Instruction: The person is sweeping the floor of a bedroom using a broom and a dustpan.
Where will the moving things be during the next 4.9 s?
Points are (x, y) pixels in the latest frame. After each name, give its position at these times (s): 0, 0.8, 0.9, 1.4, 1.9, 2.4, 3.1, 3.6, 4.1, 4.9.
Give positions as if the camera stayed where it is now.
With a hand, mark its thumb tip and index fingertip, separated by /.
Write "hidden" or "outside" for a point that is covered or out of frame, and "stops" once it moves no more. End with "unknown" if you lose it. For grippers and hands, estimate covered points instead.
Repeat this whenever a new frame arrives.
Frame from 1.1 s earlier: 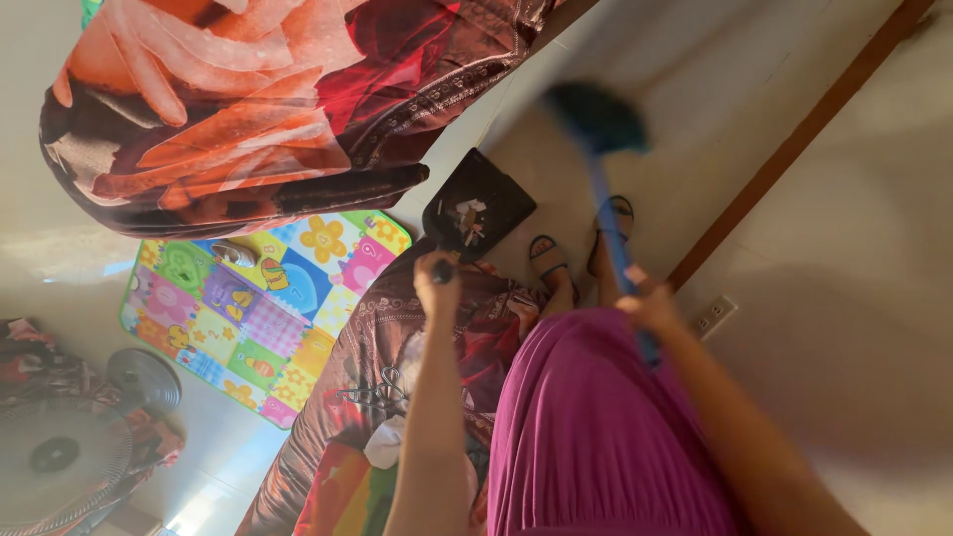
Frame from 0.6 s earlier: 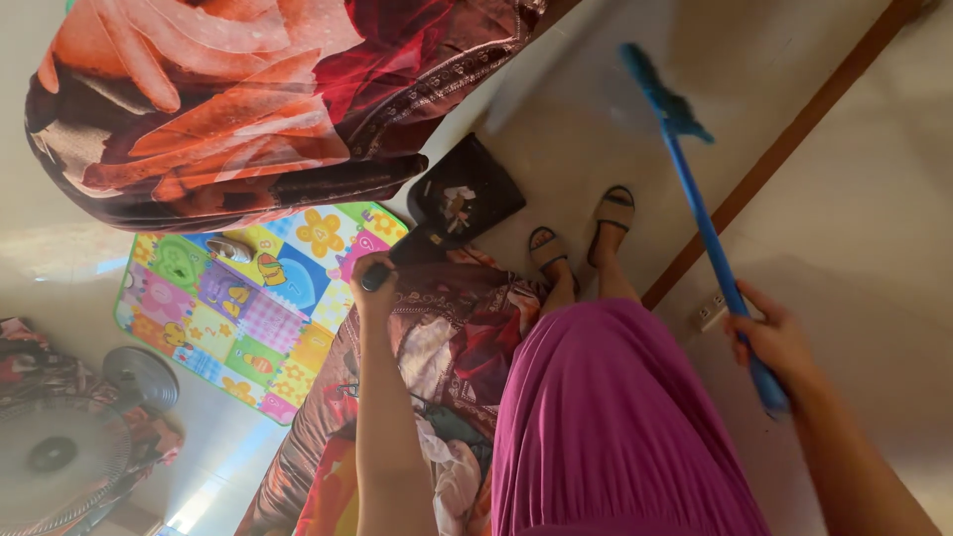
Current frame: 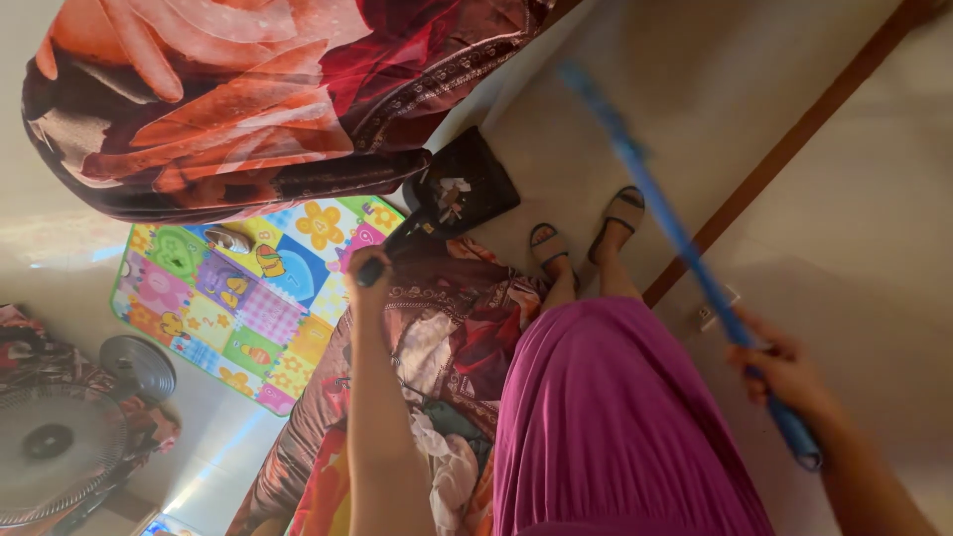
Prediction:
blue broom: (677, 246) (672, 205) (649, 203) (620, 247) (688, 126) (496, 175) (524, 188) (587, 176) (682, 246) outside
black long-handled dustpan: (456, 192) (431, 203) (431, 208) (427, 216) (468, 258) (526, 301) (529, 311) (542, 311) (560, 313) outside
left hand: (386, 268)/(383, 260) (374, 272)/(369, 263) (381, 273)/(378, 262) (413, 276)/(413, 266) (492, 344)/(481, 341) (572, 356)/(566, 358) (614, 386)/(607, 391) (616, 381)/(608, 386) (596, 354)/(590, 359) (749, 136)/(760, 119)
right hand: (727, 355)/(726, 316) (714, 312)/(718, 268) (671, 297)/(678, 258) (698, 334)/(691, 288) (722, 191)/(722, 153) (558, 186)/(527, 162) (631, 176)/(588, 156) (705, 166)/(653, 145) (776, 238)/(716, 223) outside

